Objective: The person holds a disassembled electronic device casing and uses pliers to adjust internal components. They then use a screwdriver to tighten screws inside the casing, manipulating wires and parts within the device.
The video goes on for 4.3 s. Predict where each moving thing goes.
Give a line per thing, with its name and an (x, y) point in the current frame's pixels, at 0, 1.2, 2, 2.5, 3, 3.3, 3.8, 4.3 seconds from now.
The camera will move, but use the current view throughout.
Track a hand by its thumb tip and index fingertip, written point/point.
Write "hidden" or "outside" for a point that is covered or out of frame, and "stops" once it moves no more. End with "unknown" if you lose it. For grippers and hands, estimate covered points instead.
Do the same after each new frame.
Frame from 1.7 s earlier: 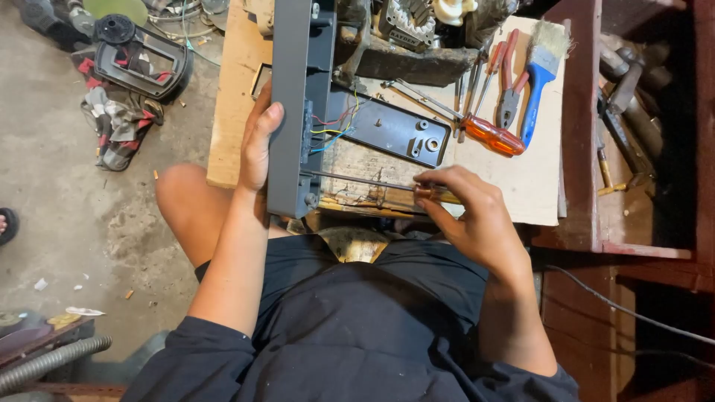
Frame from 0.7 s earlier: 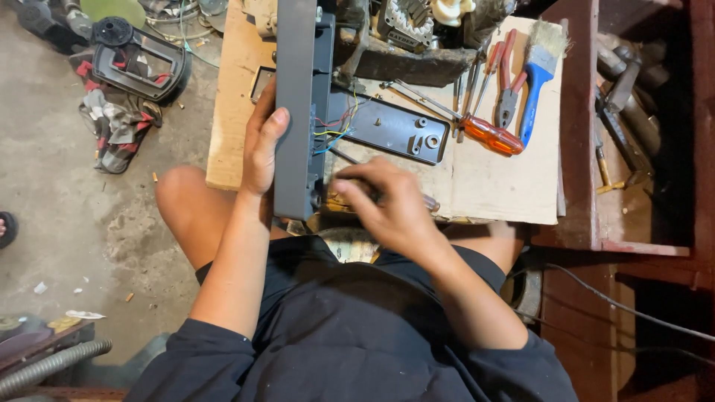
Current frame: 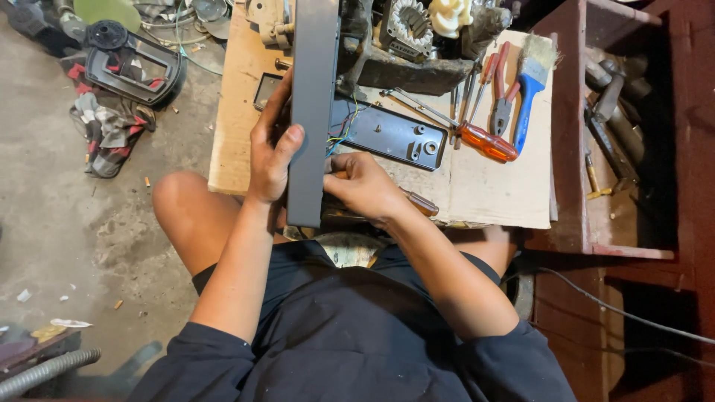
long gray plastic casing: (312, 100) (298, 101) (301, 101) (310, 101) (293, 105) (300, 106) stops
push-button switch block with wires: hidden (317, 140) (349, 130) (433, 142) (429, 147) (433, 149) (433, 162) (441, 147)
left hand: (298, 126)/(291, 75) (280, 112)/(285, 72) (280, 119)/(288, 79) (288, 108)/(310, 91) (259, 105)/(314, 85) (271, 111)/(318, 84) (299, 102)/(307, 76) (304, 105)/(308, 76)
right hand: (310, 176)/(306, 185) (329, 157)/(348, 125) (359, 139)/(371, 116) (446, 150)/(455, 129) (441, 152)/(444, 126) (446, 154)/(445, 132) (438, 164)/(441, 134) (439, 165)/(462, 131)

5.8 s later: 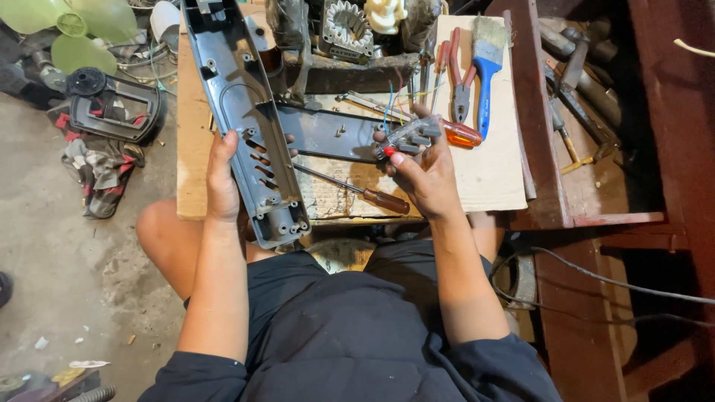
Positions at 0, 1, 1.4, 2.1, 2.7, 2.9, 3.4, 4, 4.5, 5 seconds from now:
right hand: (392, 157)/(416, 109) (409, 156)/(404, 120) (402, 160)/(402, 121) (399, 167)/(402, 124) (448, 138)/(400, 120) (440, 135)/(404, 116) (415, 159)/(410, 110) (423, 144)/(407, 112) (414, 145)/(411, 116) (390, 163)/(412, 128)

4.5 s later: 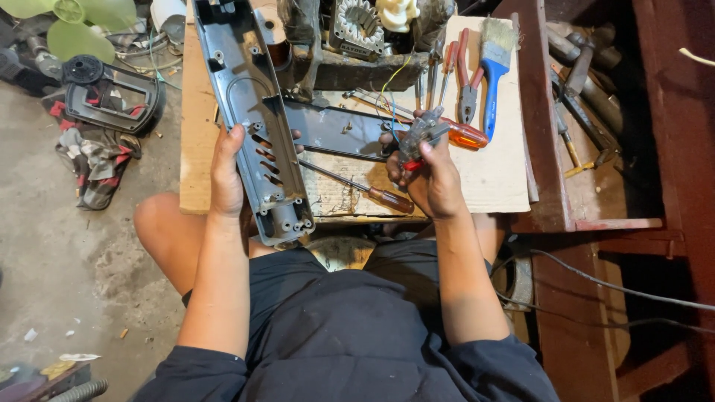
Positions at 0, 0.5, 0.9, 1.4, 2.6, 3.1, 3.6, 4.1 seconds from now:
right hand: (422, 145)/(420, 115) (398, 162)/(420, 127) (419, 151)/(409, 114) (406, 162)/(408, 111) (424, 152)/(408, 114) (421, 160)/(413, 115) (424, 149)/(409, 118) (404, 163)/(412, 114)

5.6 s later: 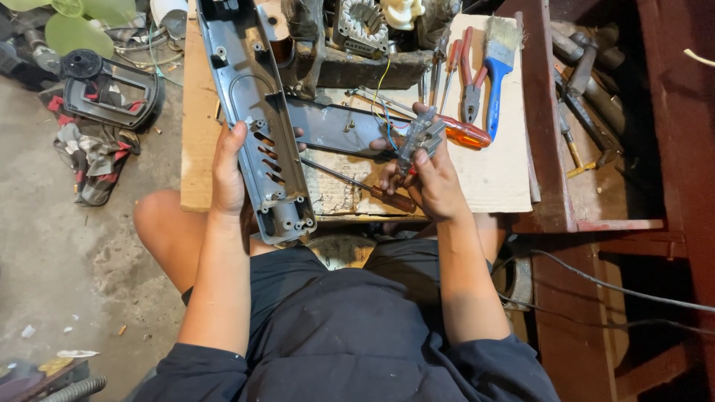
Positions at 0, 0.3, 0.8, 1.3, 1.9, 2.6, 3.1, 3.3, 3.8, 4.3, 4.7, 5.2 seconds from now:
long gray plastic casing: (254, 107) (252, 107) (254, 109) (260, 110) (239, 118) (215, 111) (242, 88) (242, 88) (214, 102) (224, 107) (229, 124) (246, 128)
push-button switch block with wires: (421, 137) (420, 138) (417, 138) (411, 141) (407, 137) (410, 138) (408, 138) (408, 138) (410, 137) (411, 142) (423, 124) (409, 107)
left hand: (248, 119)/(262, 98) (237, 109)/(268, 100) (206, 110)/(242, 97) (194, 110)/(226, 100) (230, 146)/(232, 97) (199, 143)/(203, 89) (246, 128)/(185, 100) (257, 133)/(185, 102) (269, 133)/(215, 95) (227, 149)/(244, 113) (225, 165)/(258, 116) (213, 107)/(265, 126)
right hand: (420, 152)/(420, 109) (409, 157)/(427, 109) (398, 160)/(424, 105) (390, 171)/(405, 112) (385, 161)/(393, 120) (389, 161)/(396, 119) (387, 162)/(392, 123) (387, 162)/(392, 124) (387, 161)/(395, 119) (395, 161)/(418, 126) (435, 141)/(433, 101) (420, 121)/(415, 95)

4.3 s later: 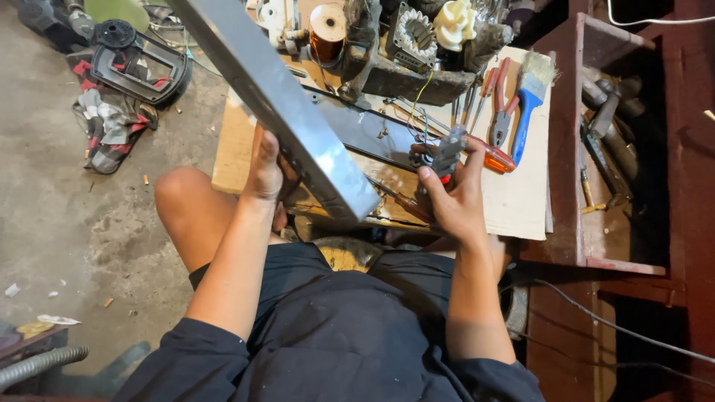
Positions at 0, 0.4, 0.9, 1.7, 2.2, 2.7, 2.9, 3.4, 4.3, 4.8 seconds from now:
long gray plastic casing: (274, 95) (283, 112) (307, 117) (310, 125) stops
push-button switch block with wires: (447, 155) (461, 139) (449, 122) (453, 119) (452, 121) (454, 122) (458, 119) (456, 121) (481, 129) (390, 152)
left hand: (271, 135)/(289, 105) (275, 149)/(308, 109) (283, 92)/(322, 118) (277, 117)/(325, 108) (273, 119)/(302, 122) (280, 123)/(313, 121) (280, 123)/(312, 121) (283, 117)/(316, 113) (283, 117)/(317, 107) (273, 118)/(302, 116)
right hand: (428, 170)/(455, 142) (469, 158)/(476, 120) (456, 137)/(457, 112) (453, 129)/(464, 109) (450, 132)/(454, 121) (451, 132)/(455, 120) (458, 129)/(460, 117) (451, 131)/(460, 117) (481, 142)/(496, 129) (394, 179)/(409, 161)

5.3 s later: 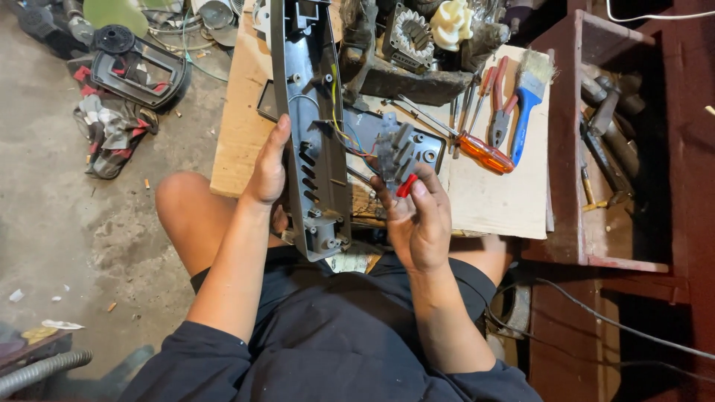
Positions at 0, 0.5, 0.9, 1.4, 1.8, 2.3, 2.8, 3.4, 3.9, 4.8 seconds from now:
long gray plastic casing: (312, 123) (310, 125) (304, 121) (307, 117) (305, 116) (308, 119) (308, 121) (311, 122) (304, 118) (283, 111)
push-button switch block with wires: (395, 154) (402, 154) (435, 156) (407, 170) (331, 167) (313, 167) (312, 165) (312, 164) (304, 164) (294, 162)
left hand: (278, 126)/(302, 119) (276, 117)/(310, 112) (271, 122)/(288, 127) (280, 115)/(304, 121) (280, 111)/(309, 112) (282, 121)/(304, 119) (280, 122)/(306, 121) (286, 119)/(310, 127) (269, 115)/(299, 117) (255, 114)/(294, 101)
right hand: (419, 184)/(409, 165) (393, 195)/(403, 154) (433, 181)/(457, 154) (432, 165)/(451, 154) (345, 182)/(364, 142) (320, 189)/(329, 161) (313, 188)/(322, 163) (307, 191)/(318, 166) (319, 190)/(309, 164) (325, 205)/(324, 185)

